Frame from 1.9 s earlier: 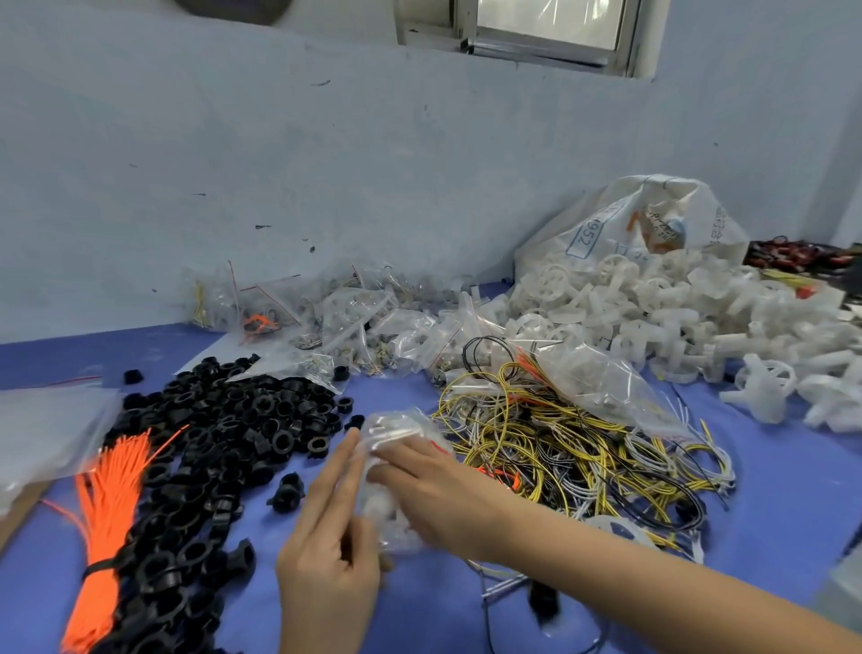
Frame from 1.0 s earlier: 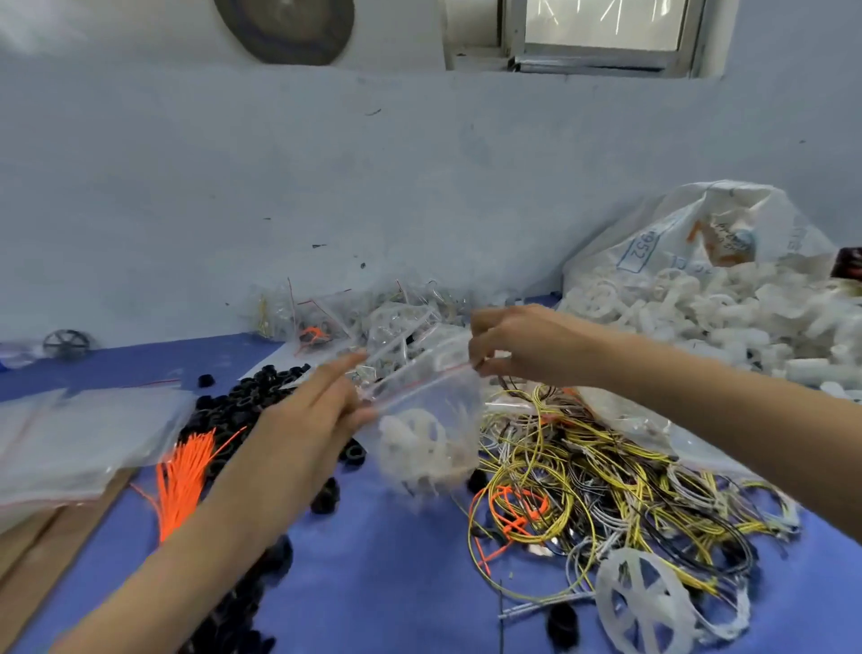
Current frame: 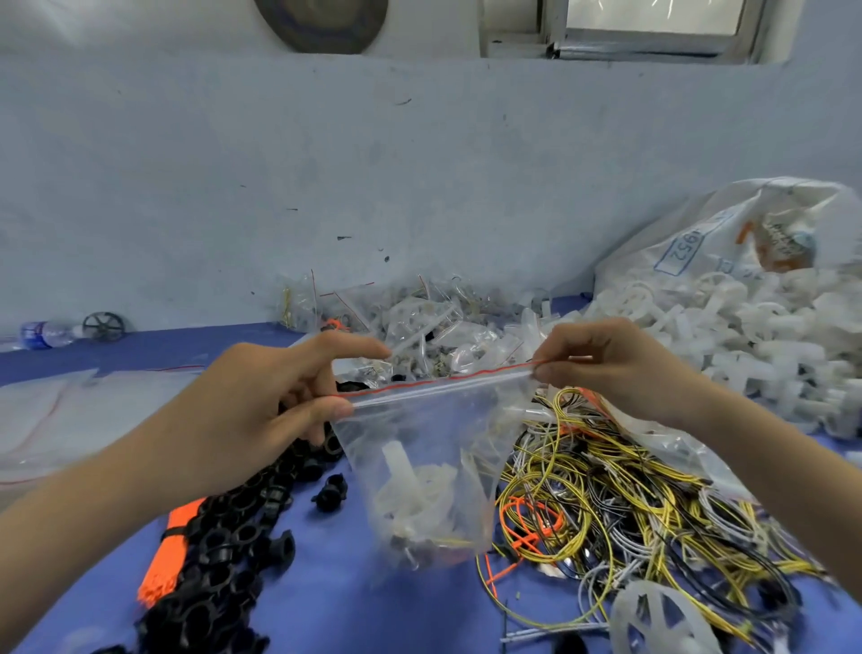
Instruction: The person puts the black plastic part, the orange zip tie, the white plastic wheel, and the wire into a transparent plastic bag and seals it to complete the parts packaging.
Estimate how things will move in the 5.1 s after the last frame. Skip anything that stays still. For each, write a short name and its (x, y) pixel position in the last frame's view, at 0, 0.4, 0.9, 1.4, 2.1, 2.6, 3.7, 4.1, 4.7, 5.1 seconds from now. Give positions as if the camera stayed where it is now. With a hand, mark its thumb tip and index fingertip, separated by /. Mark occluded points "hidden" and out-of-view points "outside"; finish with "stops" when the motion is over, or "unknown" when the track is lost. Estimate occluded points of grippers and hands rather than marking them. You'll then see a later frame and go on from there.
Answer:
clear zip bag with white wheel and parts: (428, 472) (422, 502) (416, 514) (416, 521) (415, 528) (417, 537) (407, 530) (406, 522) (407, 528) (398, 546)
left hand: (357, 395)/(395, 344) (407, 390)/(432, 295) (389, 410)/(372, 427) (380, 416)/(360, 438) (391, 438)/(371, 453) (418, 450)/(390, 463) (411, 443)/(349, 456) (387, 436)/(321, 451) (398, 428)/(390, 438) (456, 447)/(429, 458)
right hand: (537, 375)/(530, 375) (424, 410)/(424, 401) (395, 415)/(394, 405) (393, 426)/(400, 419) (420, 432)/(421, 432) (433, 444)/(435, 441) (468, 431)/(504, 442) (482, 427)/(545, 431) (480, 421)/(482, 425) (461, 444)/(484, 451)

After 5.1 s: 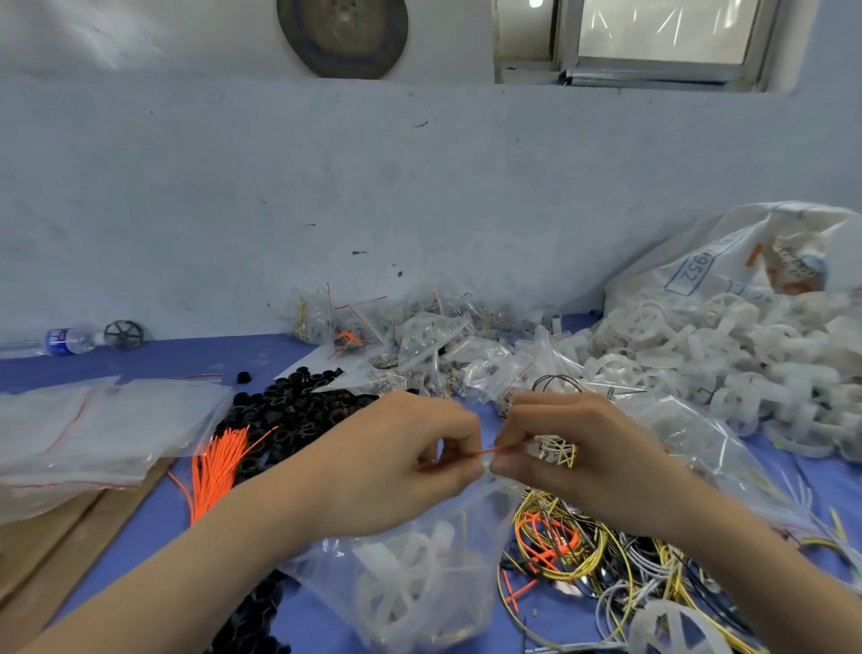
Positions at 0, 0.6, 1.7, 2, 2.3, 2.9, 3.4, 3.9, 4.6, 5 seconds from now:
clear zip bag with white wheel and parts: (415, 560) (411, 554) (405, 348) stops
clear zip bag with red seal: hidden hidden hidden hidden hidden (361, 380) (402, 555) (380, 560) (395, 645) (425, 589)
left hand: (482, 462)/(458, 471) (463, 456)/(412, 490) (191, 461)/(194, 449) (182, 458)/(170, 474) (180, 452)/(178, 459) (378, 446)/(414, 438) (309, 483)/(331, 463) (320, 513)/(341, 481) (440, 577)/(449, 517) (402, 540)/(419, 516)
right hand: (487, 459)/(509, 466) (459, 602)/(413, 515) (376, 605)/(437, 505) (405, 588)/(437, 507) (404, 589)/(432, 515) (453, 554)/(442, 512) (503, 518)/(468, 500) (446, 568)/(442, 542) (419, 606)/(438, 577) (494, 565)/(499, 554)

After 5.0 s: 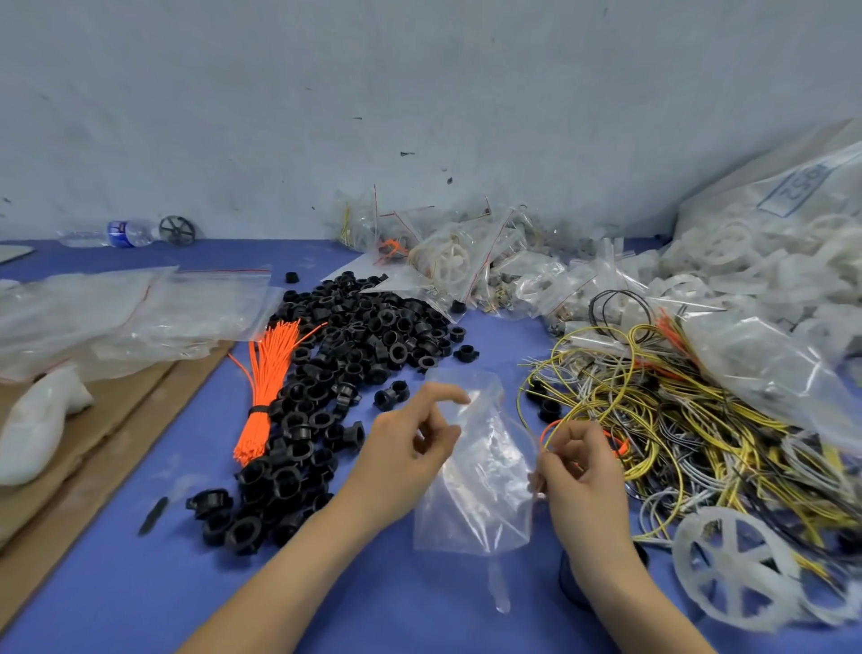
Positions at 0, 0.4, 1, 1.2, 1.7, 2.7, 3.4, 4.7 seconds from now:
clear zip bag with red seal: (474, 472) (474, 472) (484, 494) (486, 477) (489, 449) (491, 428) (498, 435) (490, 432)
black plastic ring part: (399, 390) (399, 390) (412, 393) (461, 396) (489, 472) (464, 453) stops
coiled yellow wire: hidden hidden hidden hidden hidden (646, 328) (717, 317) (617, 373)
coiled orange zip tie: (599, 442) (599, 442) (599, 442) (599, 442) (599, 442) (602, 393) (600, 451) (621, 375)
left hand: (454, 427)/(475, 405) (480, 493)/(475, 511) (499, 486)/(504, 496) (481, 465)/(490, 484) (473, 437)/(473, 463) (453, 416)/(457, 444) (459, 419)/(460, 448) (460, 419)/(465, 446)
right hand: (542, 461)/(550, 450) (490, 431)/(490, 406) (424, 385)/(408, 384) (465, 401)/(442, 382) (475, 424)/(470, 406) (689, 319)/(678, 320) (751, 274)/(738, 252) (638, 337)/(621, 344)

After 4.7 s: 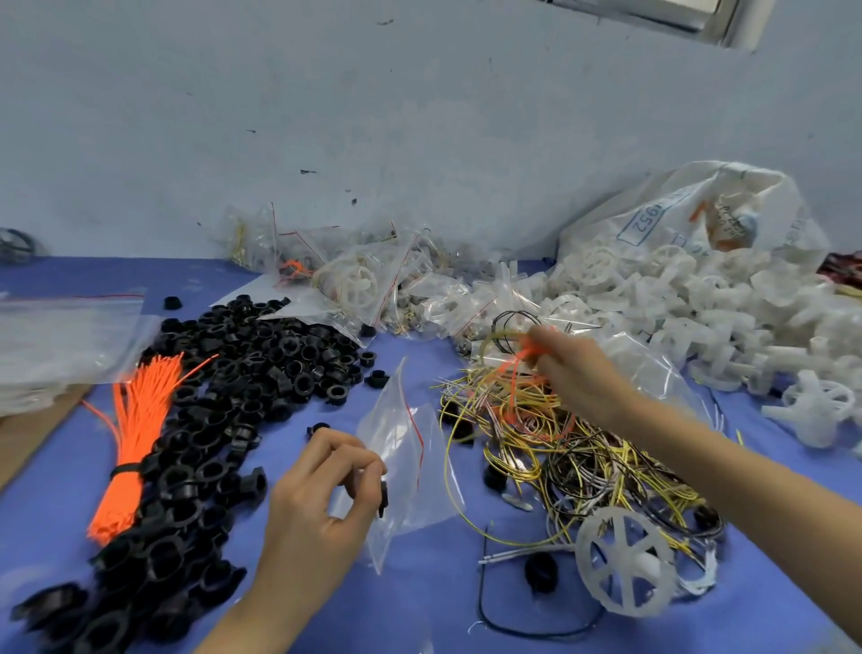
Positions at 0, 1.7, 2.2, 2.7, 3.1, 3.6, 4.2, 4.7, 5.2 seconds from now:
clear zip bag with red seal: (404, 465) (390, 440) (411, 444) (382, 442) (389, 447) (380, 440) (384, 446) (367, 452) (366, 439)
black plastic ring part: (381, 496) hidden hidden (385, 462) (383, 463) (377, 461) (379, 464) hidden hidden
coiled yellow wire: (519, 391) hidden hidden (381, 452) (399, 456) (392, 454) (395, 459) (383, 451) (372, 443)
coiled orange zip tie: (523, 398) hidden hidden (395, 447) (400, 444) (378, 437) (385, 448) (369, 432) (355, 418)
left hand: (372, 456)/(379, 483) (360, 468)/(369, 461) (386, 468)/(394, 461) (341, 450)/(343, 449) (354, 456)/(356, 464) (348, 443)/(357, 449) (345, 448)/(354, 453) (353, 447)/(364, 445) (366, 461)/(368, 451)

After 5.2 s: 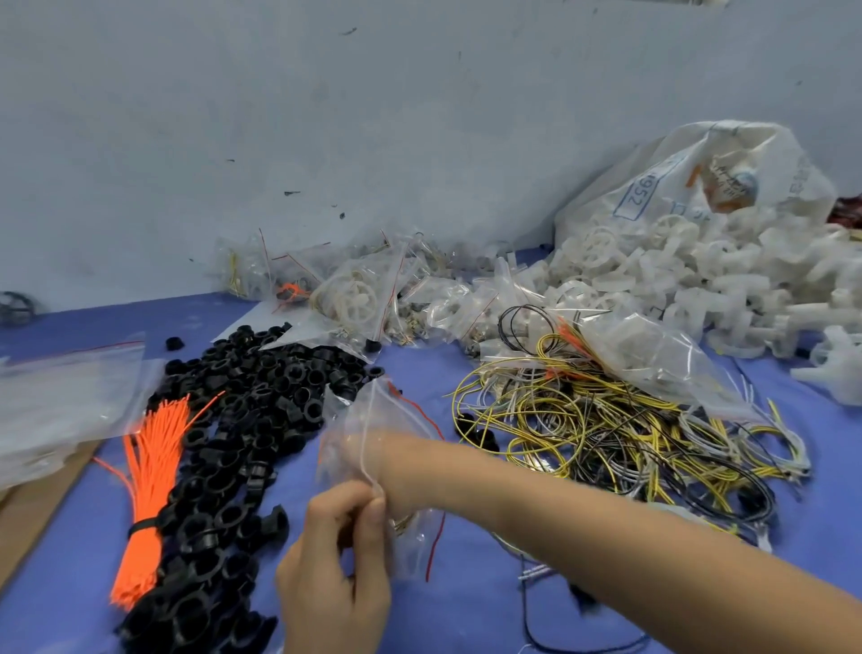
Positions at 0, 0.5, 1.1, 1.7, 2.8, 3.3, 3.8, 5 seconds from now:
coiled orange zip tie: (385, 468) (378, 461) (378, 450) (381, 489) hidden (404, 460) hidden hidden
small packet of metal hardware: hidden hidden (469, 332) (487, 430) (378, 446) (376, 501) hidden hidden
small clear bag with brass parts: hidden hidden hidden (509, 577) (511, 555) stops
left hand: (382, 497)/(384, 484) (337, 475)/(345, 469) (354, 476)/(361, 477) (318, 476)/(327, 477) (336, 474)/(347, 479) (339, 473)/(351, 474) unknown
right hand: (363, 481)/(365, 486) (457, 329)/(448, 336) (468, 292)/(475, 308) (479, 347)/(482, 342) (374, 444)/(371, 471) (388, 477)/(374, 475) unknown

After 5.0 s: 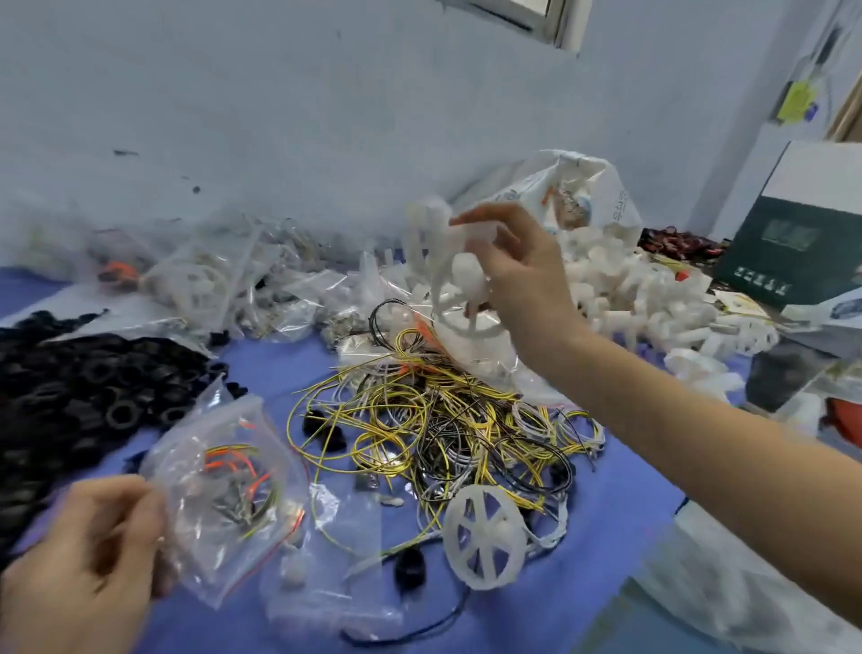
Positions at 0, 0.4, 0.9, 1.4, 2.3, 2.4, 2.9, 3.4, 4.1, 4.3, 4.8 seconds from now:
clear zip bag with red seal: hidden (158, 497) (132, 486) (186, 469) (123, 390) (161, 358) (218, 342) (220, 346) (222, 359) stops
black plastic ring part: hidden hidden hidden hidden (55, 540) (111, 485) hidden hidden hidden hidden hidden
coiled yellow wire: hidden hidden hidden hidden (115, 480) (156, 444) (239, 404) (228, 410) stops
coiled orange zip tie: hidden hidden hidden hidden (91, 519) (141, 476) (230, 419) (219, 423) (212, 422) stops
white plastic wheel: hidden (258, 502) (196, 470) (175, 495) (131, 410) (189, 397) (244, 366) (241, 369) (230, 380) stops

